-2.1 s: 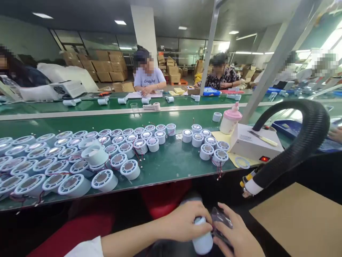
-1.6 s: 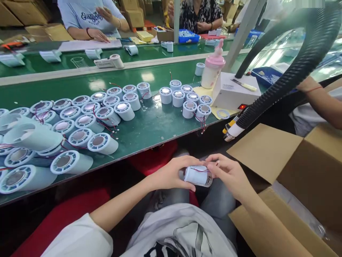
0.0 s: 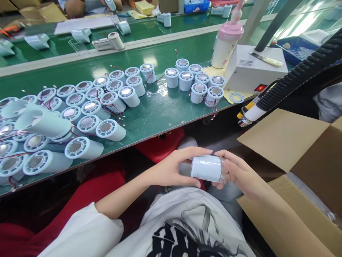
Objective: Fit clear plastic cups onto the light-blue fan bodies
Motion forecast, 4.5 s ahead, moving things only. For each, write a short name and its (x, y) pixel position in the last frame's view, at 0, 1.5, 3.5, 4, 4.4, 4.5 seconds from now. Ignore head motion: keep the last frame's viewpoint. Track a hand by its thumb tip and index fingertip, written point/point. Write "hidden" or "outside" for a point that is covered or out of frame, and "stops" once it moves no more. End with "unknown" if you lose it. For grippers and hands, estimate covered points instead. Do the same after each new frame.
light-blue fan body: (206, 168) (207, 171) (217, 153) (222, 151) (224, 155) (225, 156)
clear plastic cup: (212, 169) (210, 172) (220, 152) (224, 150) (226, 155) (227, 156)
left hand: (202, 190)/(214, 153) (199, 192)/(211, 152) (218, 180)/(220, 140) (223, 182)/(221, 138) (221, 175)/(227, 144) (222, 176)/(228, 145)
right hand: (219, 159)/(213, 160) (214, 185)/(211, 162) unknown

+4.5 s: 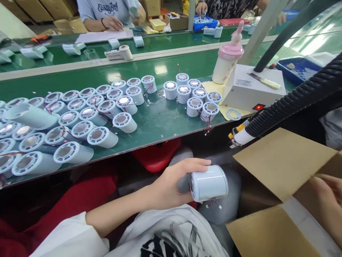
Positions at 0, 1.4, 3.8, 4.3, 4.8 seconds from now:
light-blue fan body: (208, 183) (182, 180) hidden (200, 171) (188, 177)
clear plastic cup: (211, 183) (184, 183) hidden hidden hidden
clear plastic cup: hidden hidden (277, 231) (269, 197) (199, 181)
left hand: (205, 205)/(211, 173) (175, 177)/(186, 162) unknown
right hand: (298, 176)/(289, 168) (180, 190)/(184, 169) (283, 225)/(285, 227) (293, 212)/(278, 197) (200, 185)/(201, 190)

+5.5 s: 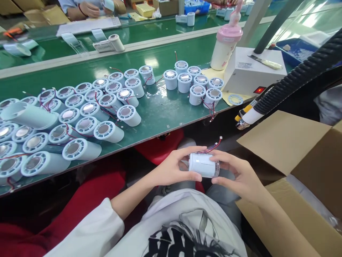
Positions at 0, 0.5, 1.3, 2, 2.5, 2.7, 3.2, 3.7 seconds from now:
light-blue fan body: (202, 165) (203, 171) (204, 174) (202, 171) (202, 174) (202, 179) (201, 181) (204, 176)
clear plastic cup: (209, 166) (209, 173) (209, 175) (206, 172) (205, 175) (205, 180) (204, 182) (206, 177)
left hand: (203, 182)/(206, 150) (200, 195)/(211, 155) (197, 197)/(211, 158) (200, 193)/(206, 156) (197, 198)/(206, 155) (195, 202)/(205, 157) (194, 205)/(205, 158) (196, 202)/(203, 153)
right hand: (210, 180)/(209, 161) (214, 182)/(211, 162) (216, 159)/(210, 171) (213, 162)/(209, 173) (212, 186)/(206, 160) (210, 195)/(203, 166) (208, 195)/(202, 168) (213, 193)/(210, 161)

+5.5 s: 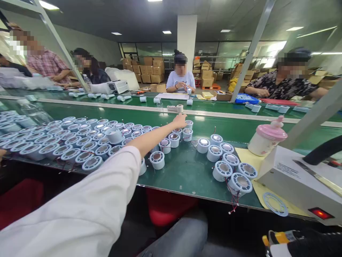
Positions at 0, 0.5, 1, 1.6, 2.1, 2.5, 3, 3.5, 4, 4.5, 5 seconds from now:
light-blue fan body: (188, 126) (197, 146) stops
clear plastic cup: (188, 127) (191, 134) stops
light-blue fan body: (157, 160) (157, 159) (178, 237) outside outside outside outside outside outside outside outside
left hand: (190, 123)/(187, 120) (168, 170)/(163, 160) (196, 214)/(198, 230) outside outside/(216, 249) outside outside outside outside outside outside

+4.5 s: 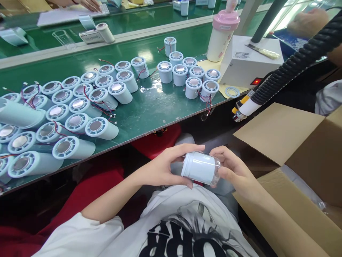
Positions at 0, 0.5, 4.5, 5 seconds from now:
light-blue fan body: (198, 168) (205, 164) hidden hidden
clear plastic cup: hidden hidden (292, 166) (272, 160)
left hand: (193, 193)/(206, 149) (199, 189)/(212, 151) unknown
right hand: (215, 167)/(211, 160) (220, 154)/(213, 160) (291, 158)/(295, 159) unknown

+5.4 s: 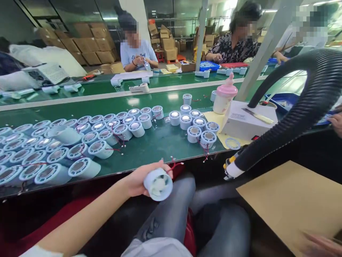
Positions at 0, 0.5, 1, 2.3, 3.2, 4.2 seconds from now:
light-blue fan body: (158, 184) (175, 208) (182, 213) (186, 219) (221, 184) (190, 217)
clear plastic cup: (263, 229) (199, 193) (191, 218) (193, 222) (227, 193) (214, 236)
left hand: (168, 161)/(173, 180) (181, 208)/(186, 204) (181, 240)/(195, 201) (176, 250)/(195, 203) (222, 191)/(229, 173) (181, 235)/(198, 228)

